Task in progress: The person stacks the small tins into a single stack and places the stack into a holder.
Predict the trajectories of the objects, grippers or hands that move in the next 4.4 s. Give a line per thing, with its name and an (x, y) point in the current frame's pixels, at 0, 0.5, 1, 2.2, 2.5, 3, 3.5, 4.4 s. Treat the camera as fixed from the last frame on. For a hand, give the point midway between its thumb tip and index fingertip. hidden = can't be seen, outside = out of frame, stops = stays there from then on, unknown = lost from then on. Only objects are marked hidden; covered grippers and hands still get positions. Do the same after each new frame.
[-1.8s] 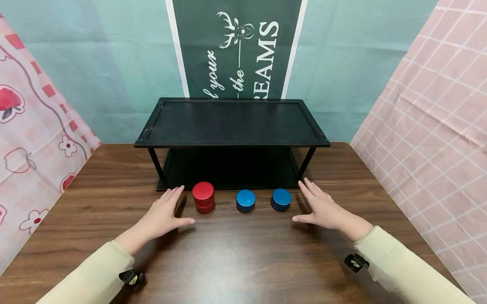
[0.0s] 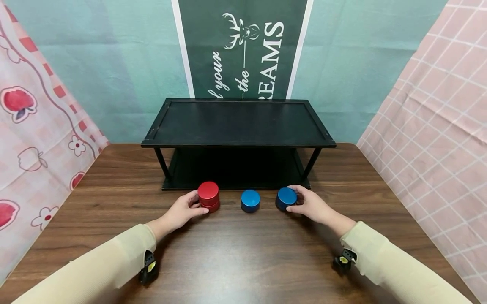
blue round tin: (287, 198) (287, 195) (288, 187) (283, 179) (280, 179) (273, 179) (266, 178) (253, 179)
right hand: (293, 199) (294, 196) (294, 187) (289, 179) (286, 178) (279, 179) (271, 179) (258, 179)

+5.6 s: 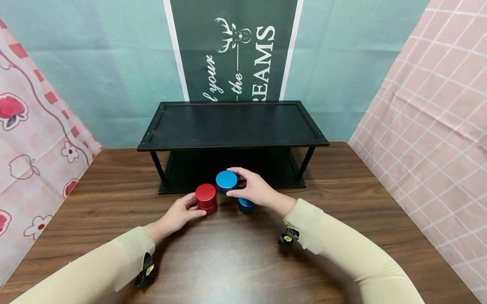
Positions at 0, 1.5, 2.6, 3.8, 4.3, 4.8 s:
blue round tin: (227, 182) (205, 187) stops
right hand: (230, 183) (209, 187) (210, 186) (244, 184) (255, 188) (257, 195)

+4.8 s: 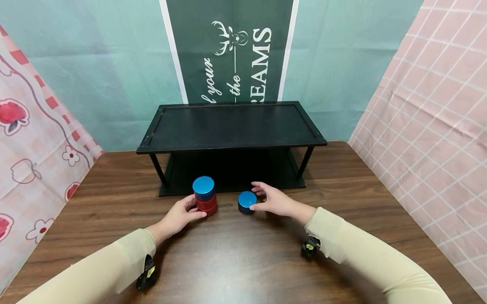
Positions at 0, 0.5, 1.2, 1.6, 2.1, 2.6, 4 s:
blue round tin: (247, 202) (247, 202) (247, 203) (249, 200) (250, 196) (249, 193) (247, 184)
right hand: (256, 196) (253, 200) (252, 203) (253, 200) (254, 196) (254, 193) (252, 183)

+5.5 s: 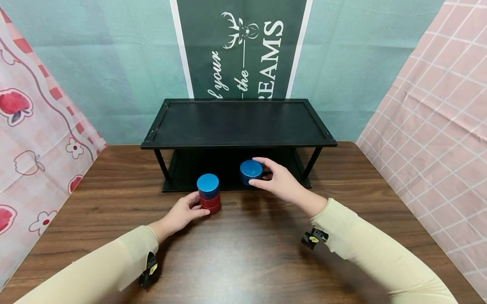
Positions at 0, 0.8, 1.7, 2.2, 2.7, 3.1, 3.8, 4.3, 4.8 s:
blue round tin: (251, 172) (241, 173) (232, 173) (228, 173) (223, 173) (219, 173) (208, 175) stops
right hand: (256, 171) (245, 171) (235, 171) (232, 171) (227, 171) (222, 171) (211, 173) stops

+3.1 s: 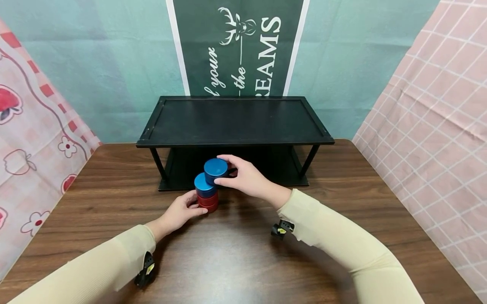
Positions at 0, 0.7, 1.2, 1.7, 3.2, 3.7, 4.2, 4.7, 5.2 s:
red round tin stack: (208, 203) (208, 203) (208, 203) (208, 203) (208, 201) (209, 201) (215, 201) (223, 199) (228, 199)
blue round tin: (205, 186) (205, 186) (205, 186) (205, 186) (208, 191) (209, 191) (215, 190) (223, 189) (229, 188)
blue round tin: (216, 171) (206, 174) (203, 174) (204, 174) (204, 175) (206, 175) (213, 174) (222, 172) (227, 170)
right hand: (219, 169) (209, 172) (206, 173) (207, 173) (213, 201) (215, 202) (220, 201) (228, 200) (233, 199)

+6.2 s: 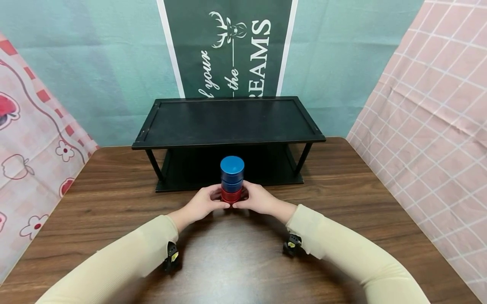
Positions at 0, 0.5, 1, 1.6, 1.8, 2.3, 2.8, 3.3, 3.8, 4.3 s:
red round tin stack: (231, 197) (236, 196) (237, 193) (238, 183) (238, 178) (237, 166) (237, 148) (237, 132) (237, 122) (237, 120)
blue round tin: (232, 186) (236, 185) (238, 182) (238, 170) (239, 165) (238, 150) (238, 128) (238, 112) (237, 102) (238, 101)
blue round tin: (232, 169) (237, 168) (239, 165) (239, 151) (240, 145) (239, 127) (239, 104) (239, 87) (238, 80) (239, 79)
left hand: (234, 196) (238, 196) (238, 193) (239, 184) (240, 179) (239, 167) (239, 150) (238, 133) (237, 123) (237, 121)
right hand: (236, 197) (241, 196) (241, 193) (242, 183) (242, 179) (242, 169) (242, 152) (241, 133) (242, 123) (243, 122)

